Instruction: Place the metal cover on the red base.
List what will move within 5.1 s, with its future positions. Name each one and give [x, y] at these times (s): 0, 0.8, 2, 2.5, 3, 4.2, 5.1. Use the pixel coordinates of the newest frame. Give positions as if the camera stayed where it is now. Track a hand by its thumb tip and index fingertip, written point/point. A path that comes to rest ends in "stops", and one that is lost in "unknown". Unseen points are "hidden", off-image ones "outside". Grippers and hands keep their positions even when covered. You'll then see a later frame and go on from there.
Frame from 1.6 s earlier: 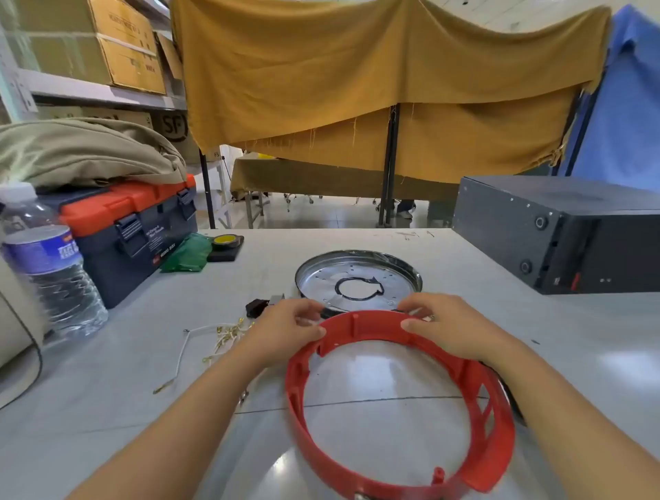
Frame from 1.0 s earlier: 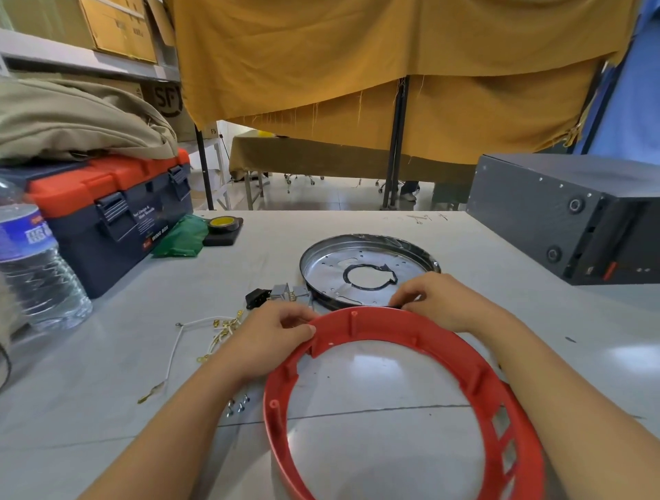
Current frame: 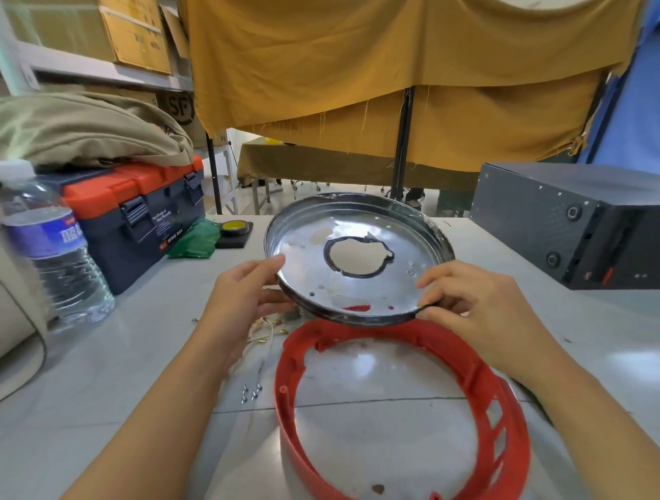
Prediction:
round metal cover: [359, 259] [381, 318] [381, 357] [388, 366] [390, 368] [396, 385] [396, 388]
left hand: [283, 255]/[292, 263] [256, 295]/[273, 285] [264, 339]/[269, 322] [266, 347]/[273, 331] [267, 341]/[274, 326] [267, 334]/[287, 329] [268, 341]/[281, 327]
right hand: [418, 313]/[423, 316] [478, 278]/[468, 272] [486, 333]/[456, 321] [486, 326]/[468, 307] [486, 327]/[467, 312] [491, 327]/[504, 354] [482, 333]/[487, 346]

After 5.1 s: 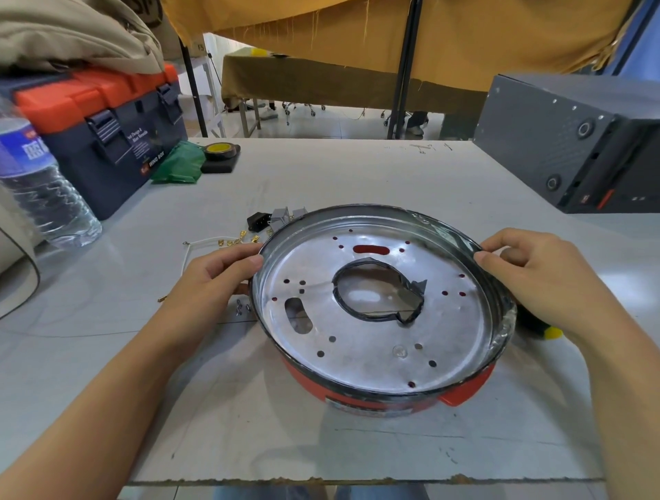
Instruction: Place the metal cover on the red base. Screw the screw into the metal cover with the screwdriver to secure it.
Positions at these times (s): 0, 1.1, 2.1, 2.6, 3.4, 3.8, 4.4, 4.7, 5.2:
slim gray screwdriver: hidden hidden [448, 179] [484, 200] [478, 199] [442, 233] [435, 248] stops
small metal screw: hidden hidden hidden hidden [235, 275] [237, 277] [266, 249] [274, 254] [283, 279]
left hand: [258, 258]/[272, 246] [244, 255]/[253, 250] [234, 278]/[245, 274] [238, 299]/[248, 301] [227, 276]/[235, 278] [235, 276]/[232, 276] [260, 250]/[273, 244] [271, 252]/[278, 251] [286, 279]/[291, 279]
right hand: [470, 250]/[474, 262] [492, 254]/[487, 257] [462, 188]/[444, 189] [471, 206]/[453, 191] [460, 208]/[444, 198] [417, 237]/[401, 241] [417, 251]/[398, 258] stops

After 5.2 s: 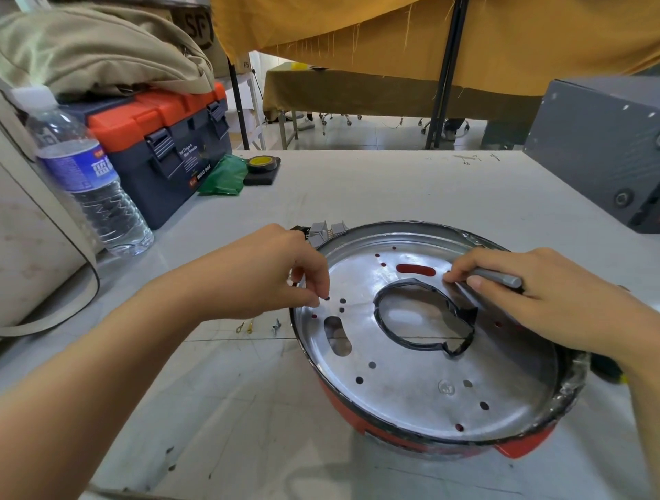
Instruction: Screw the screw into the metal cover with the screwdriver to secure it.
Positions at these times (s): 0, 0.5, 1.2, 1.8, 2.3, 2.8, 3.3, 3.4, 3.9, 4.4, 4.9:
small metal screw: [323, 300] [318, 311] [318, 316] [318, 318] [314, 318] [313, 314] hidden hidden hidden [315, 309] [316, 292]
left hand: [326, 300]/[331, 300] [326, 308]/[329, 305] [322, 315]/[322, 311] [324, 316]/[326, 312] [326, 313]/[321, 313] [328, 303]/[321, 309] [329, 310]/[319, 308] [330, 308]/[319, 306] [324, 309]/[316, 309] [325, 303]/[320, 305] [314, 287]/[324, 289]
right hand: [466, 276]/[442, 282] [483, 280]/[442, 282] [469, 277]/[445, 282] [471, 280]/[443, 282] [468, 278]/[445, 282] [470, 279]/[442, 283] [474, 280]/[444, 285] [471, 280]/[445, 285] [473, 281]/[443, 284] stops

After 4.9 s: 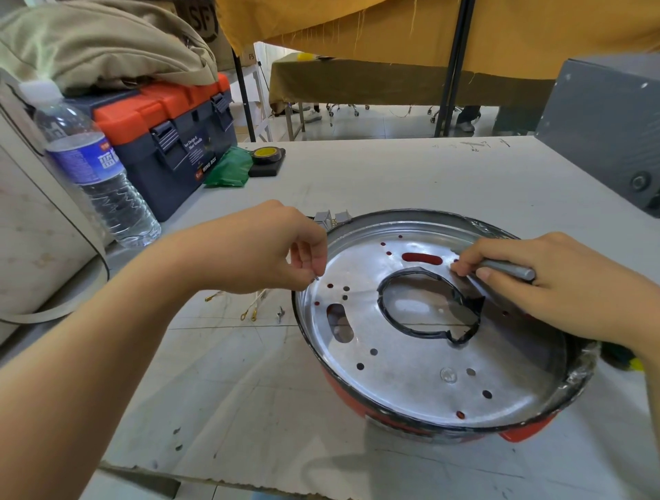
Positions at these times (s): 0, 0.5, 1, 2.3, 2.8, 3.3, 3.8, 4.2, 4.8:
small metal screw: [317, 278] [321, 286] [394, 319] [447, 374] [457, 392] [464, 406] [466, 408] [467, 409] [469, 412]
left hand: [315, 274]/[325, 276] [318, 281]/[332, 287] [393, 315]/[409, 326] [449, 379]/[459, 376] [462, 396]/[475, 392] [477, 408]/[484, 398] [482, 412]/[485, 418] [489, 414]/[492, 415] [470, 414]/[486, 413]

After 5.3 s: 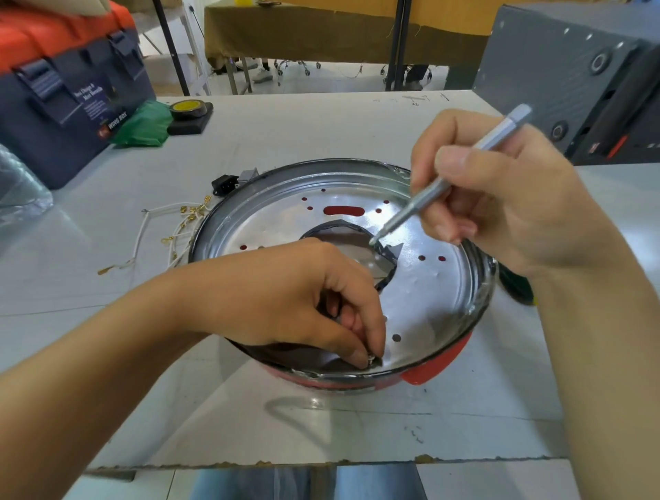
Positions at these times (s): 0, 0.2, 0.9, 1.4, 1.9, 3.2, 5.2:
slim gray screwdriver: [450, 175] [417, 233] [391, 284] [391, 289] [390, 294] [368, 310] [370, 306]
small metal screw: [373, 359] [372, 359] [371, 361] [372, 363] [364, 370] [349, 379] [356, 375]
left hand: [373, 364]/[392, 355] [376, 363]/[396, 355] [376, 360]/[393, 350] [377, 358]/[376, 347] [342, 335]/[378, 325] [344, 328]/[370, 342] [342, 328]/[380, 332]
right hand: [424, 161]/[414, 186] [383, 227]/[391, 253] [359, 289]/[378, 307] [363, 316]/[375, 302] [368, 322]/[369, 316] [312, 308]/[393, 298] [349, 326]/[349, 325]

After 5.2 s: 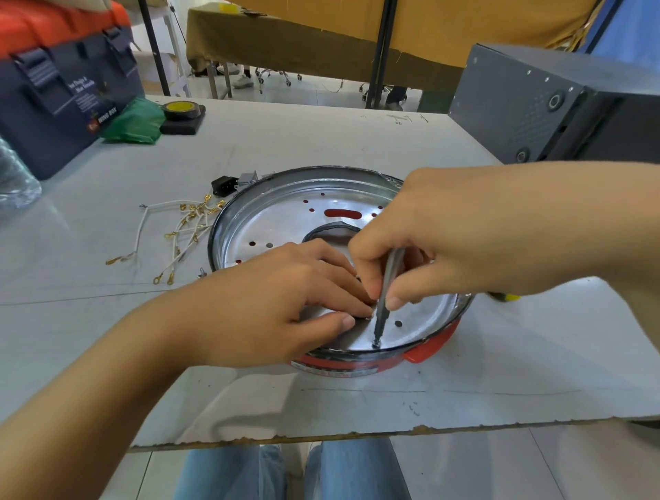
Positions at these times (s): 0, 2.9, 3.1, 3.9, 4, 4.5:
slim gray screwdriver: [388, 289] [386, 306] [382, 311] [384, 295] [395, 293] [407, 181]
left hand: [356, 312]/[386, 317] [356, 315]/[373, 333] [356, 315]/[363, 339] [358, 316]/[381, 332] [356, 314]/[386, 317] [316, 216]/[337, 204]
right hand: [373, 303]/[367, 306] [372, 286]/[373, 274] [359, 289]/[367, 272] [370, 296]/[379, 280] [383, 285]/[389, 287] [410, 208]/[408, 216]

